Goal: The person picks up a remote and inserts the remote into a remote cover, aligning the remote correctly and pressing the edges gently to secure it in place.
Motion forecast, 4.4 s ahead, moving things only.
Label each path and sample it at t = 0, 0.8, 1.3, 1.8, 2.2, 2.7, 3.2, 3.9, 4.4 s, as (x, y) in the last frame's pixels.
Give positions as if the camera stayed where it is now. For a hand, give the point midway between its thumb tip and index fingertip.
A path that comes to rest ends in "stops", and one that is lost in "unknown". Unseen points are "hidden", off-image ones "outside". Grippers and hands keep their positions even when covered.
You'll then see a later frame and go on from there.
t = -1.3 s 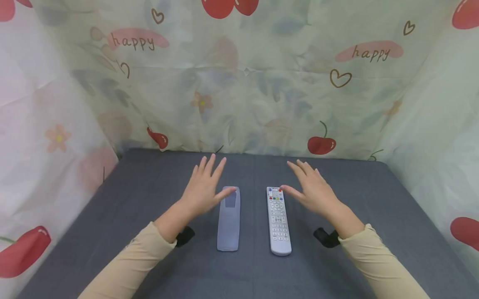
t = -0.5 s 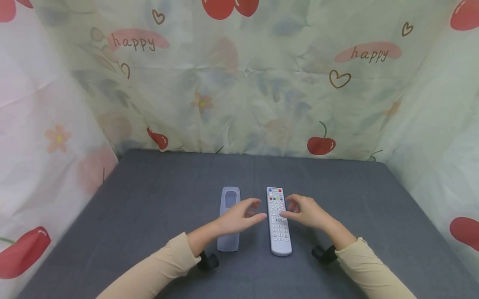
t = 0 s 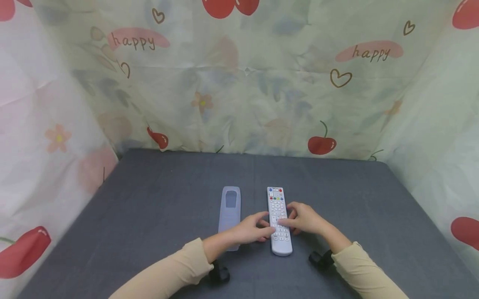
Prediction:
white remote control: (279, 219) (273, 217) (265, 208) (258, 199) (256, 194) (256, 190) (256, 184) (256, 200) (254, 200)
left hand: (271, 217) (265, 213) (258, 203) (250, 195) (247, 191) (246, 188) stops
right hand: (281, 212) (274, 211) (268, 203) (262, 193) (260, 190) (260, 189) (261, 189) (262, 190) (265, 185)

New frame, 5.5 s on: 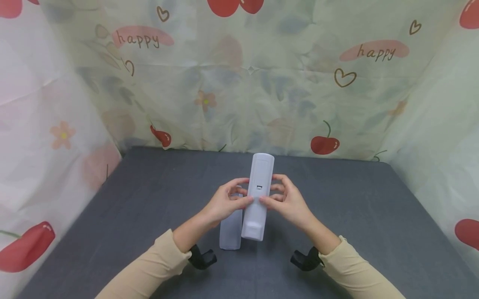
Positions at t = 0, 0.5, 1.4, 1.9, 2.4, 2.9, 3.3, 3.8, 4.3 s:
white remote control: (258, 196) (258, 196) (261, 194) (257, 187) (253, 179) (252, 177) (251, 178) (249, 179) (245, 178)
left hand: (251, 187) (250, 187) (224, 200) stops
right hand: (263, 186) (262, 185) (267, 185) (262, 179) (259, 174) (257, 172) (256, 174) (254, 175) (250, 174)

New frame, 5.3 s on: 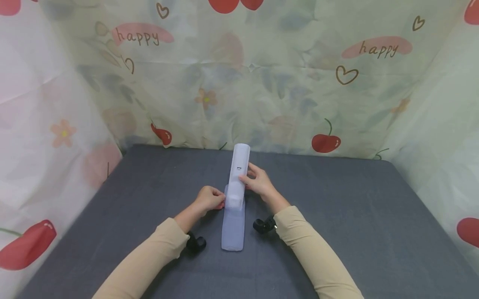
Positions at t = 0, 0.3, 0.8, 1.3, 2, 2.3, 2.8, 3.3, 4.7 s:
white remote control: (238, 176) (237, 176) (244, 171) (256, 168) (254, 158) (258, 159) (262, 161) stops
translucent silicone remote cover: (234, 220) (234, 220) (239, 219) (250, 222) (253, 216) (253, 215) (258, 217) (252, 217) (253, 214)
left hand: (226, 196) (227, 195) (237, 190) (248, 188) (248, 182) (249, 180) (252, 183) (250, 183) (248, 187)
right hand: (242, 169) (243, 168) (250, 164) (262, 161) (267, 186) (266, 187) (269, 183) (267, 178) (266, 176)

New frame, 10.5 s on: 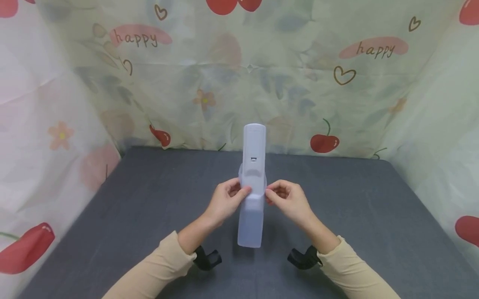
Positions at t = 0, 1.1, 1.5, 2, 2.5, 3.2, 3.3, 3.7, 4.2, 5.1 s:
white remote control: (254, 166) (253, 170) (259, 173) (268, 166) (267, 168) (266, 171) (266, 171) (264, 173) (253, 167) (255, 166)
right hand: (265, 190) (266, 184) (263, 180) (270, 175) (268, 176) (266, 178) (266, 178) (266, 179) (268, 182) (269, 183)

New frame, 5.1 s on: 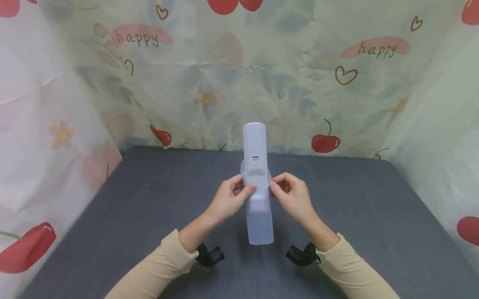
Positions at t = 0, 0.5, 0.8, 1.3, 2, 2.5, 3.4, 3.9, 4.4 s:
white remote control: (256, 166) (258, 167) (258, 164) (263, 172) (270, 169) (269, 173) (263, 176) (260, 175) (255, 170)
right hand: (270, 183) (270, 180) (270, 178) (269, 172) (272, 169) (269, 172) (266, 176) (273, 176) (270, 183)

